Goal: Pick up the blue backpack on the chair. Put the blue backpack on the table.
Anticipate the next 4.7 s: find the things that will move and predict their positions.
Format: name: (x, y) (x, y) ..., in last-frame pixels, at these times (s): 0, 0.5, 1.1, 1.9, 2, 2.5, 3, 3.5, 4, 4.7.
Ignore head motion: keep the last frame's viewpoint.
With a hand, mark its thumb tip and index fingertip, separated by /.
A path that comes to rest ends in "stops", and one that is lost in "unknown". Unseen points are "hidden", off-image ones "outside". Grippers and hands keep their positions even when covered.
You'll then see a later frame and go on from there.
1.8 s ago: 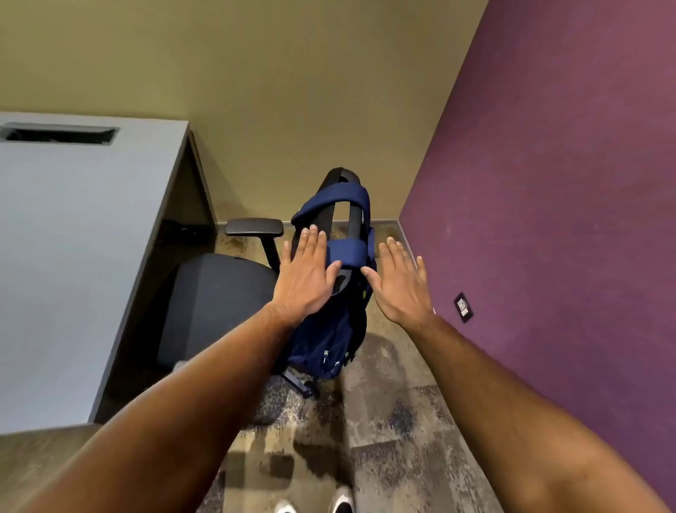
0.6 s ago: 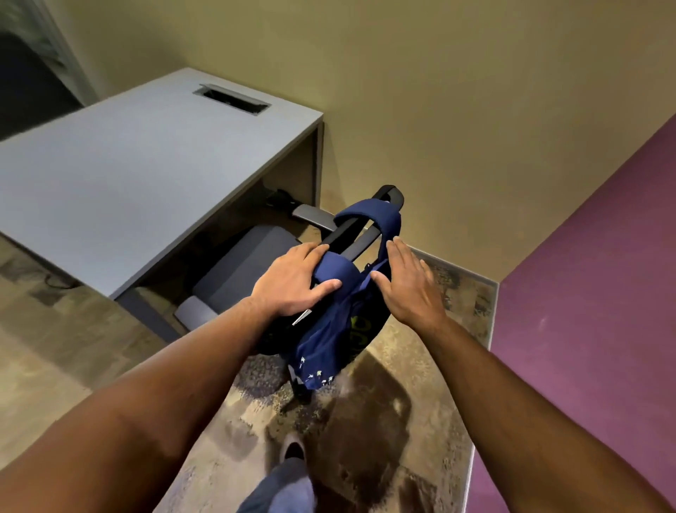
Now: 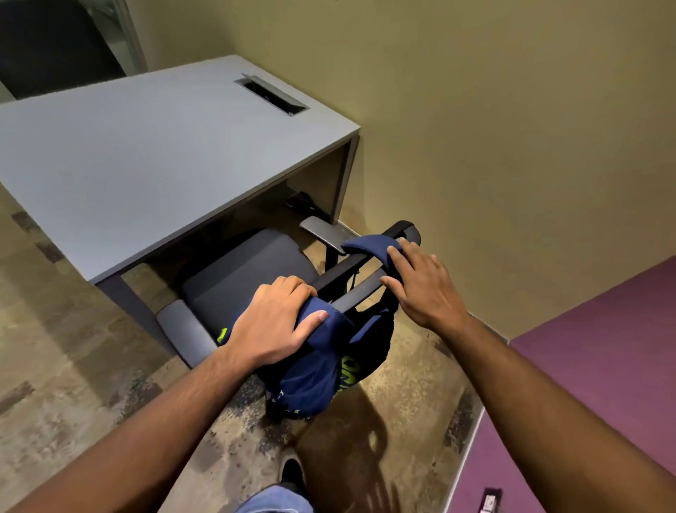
blue backpack with green lettering: (336, 352) (336, 352) (336, 352) (323, 354) (326, 354) (356, 358) (373, 355) (349, 376) (404, 354) (447, 317)
left hand: (322, 310)/(314, 298) (316, 301)/(302, 303) (315, 355)/(307, 293) (297, 340)/(281, 316) (298, 347)/(283, 324) (360, 359)/(343, 343) (408, 320)/(401, 299) (423, 291)/(425, 268) (456, 331)/(463, 269) (497, 241)/(489, 226)
right hand: (386, 274)/(394, 244) (377, 259)/(382, 237) (412, 299)/(369, 252) (404, 276)/(390, 247) (405, 275)/(393, 249) (396, 245)/(395, 242) (429, 251)/(423, 245) (432, 303)/(420, 296) (474, 299)/(450, 297) (518, 220)/(502, 217)

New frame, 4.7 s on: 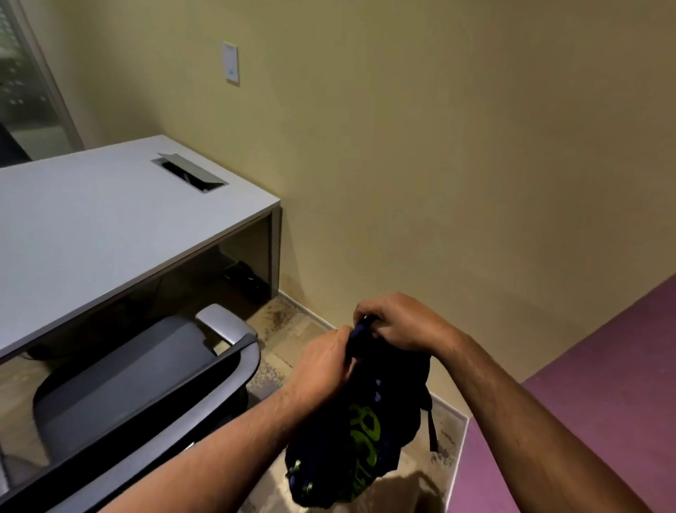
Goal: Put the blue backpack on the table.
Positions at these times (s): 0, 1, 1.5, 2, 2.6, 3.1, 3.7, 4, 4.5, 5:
blue backpack with green lettering: (361, 421) (326, 262) (296, 217) (264, 163) (228, 112) (239, 153) (228, 145) (229, 152) (226, 158) (226, 158)
left hand: (358, 353)/(352, 332) (314, 198)/(321, 196) (285, 157)/(287, 158) (239, 93)/(228, 92) (208, 27)/(205, 28) (222, 78)/(212, 74) (217, 80)/(205, 67) (226, 100)/(214, 85) (213, 115)/(203, 105) (193, 134)/(173, 119)
right hand: (376, 328)/(356, 325) (330, 204)/(318, 189) (301, 164)/(297, 162) (252, 99)/(261, 102) (226, 40)/(232, 47) (237, 81)/(240, 87) (229, 71)/(233, 78) (233, 84)/(228, 65) (220, 97)/(221, 89) (205, 125)/(205, 119)

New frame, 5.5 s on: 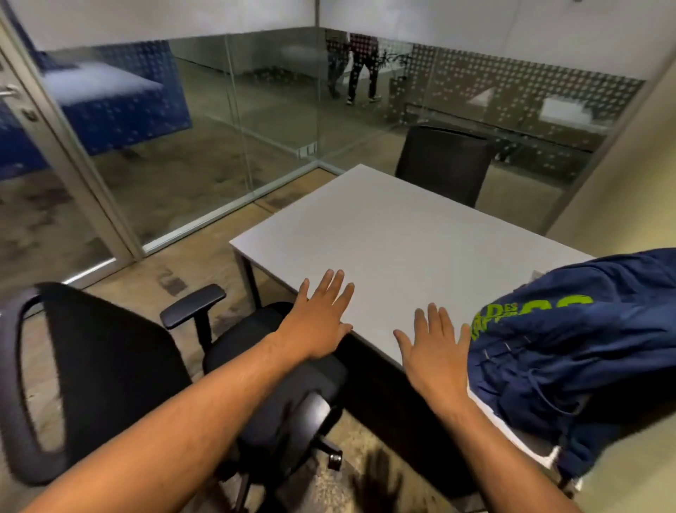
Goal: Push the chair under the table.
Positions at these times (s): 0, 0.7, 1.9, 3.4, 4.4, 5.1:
black office chair with armrests: (206, 386) (206, 386) (206, 386) (210, 376) (262, 363) (311, 367)
left hand: (350, 320)/(350, 278) (164, 341)/(173, 300) (86, 326)/(108, 294) (22, 338)/(91, 317) (117, 317)/(171, 293) (222, 326)/(247, 302)
right hand: (399, 331)/(422, 311) (196, 363)/(236, 340) (71, 353)/(127, 337) (47, 368)/(114, 372) (142, 344)/(194, 357) (253, 343)/(293, 354)

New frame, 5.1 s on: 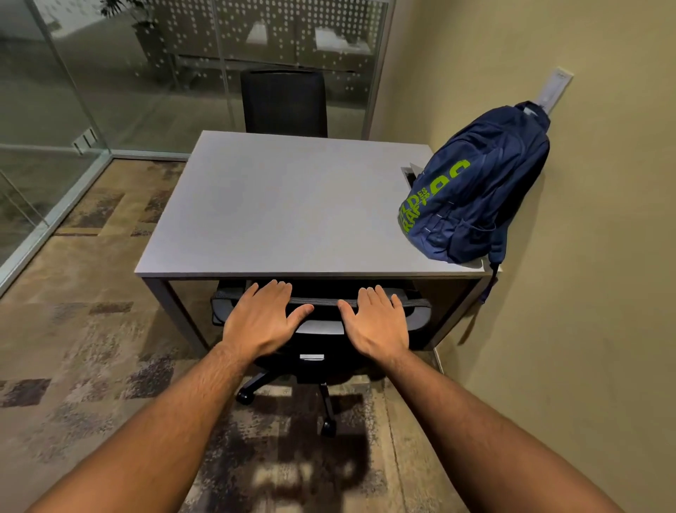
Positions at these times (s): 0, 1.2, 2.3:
black office chair with armrests: (319, 323) (340, 272) (350, 268)
left hand: (309, 304)/(287, 283) (331, 245)/(310, 235) (341, 242)/(322, 240)
right hand: (343, 299)/(364, 291) (359, 244)/(368, 242) (362, 242)/(365, 242)

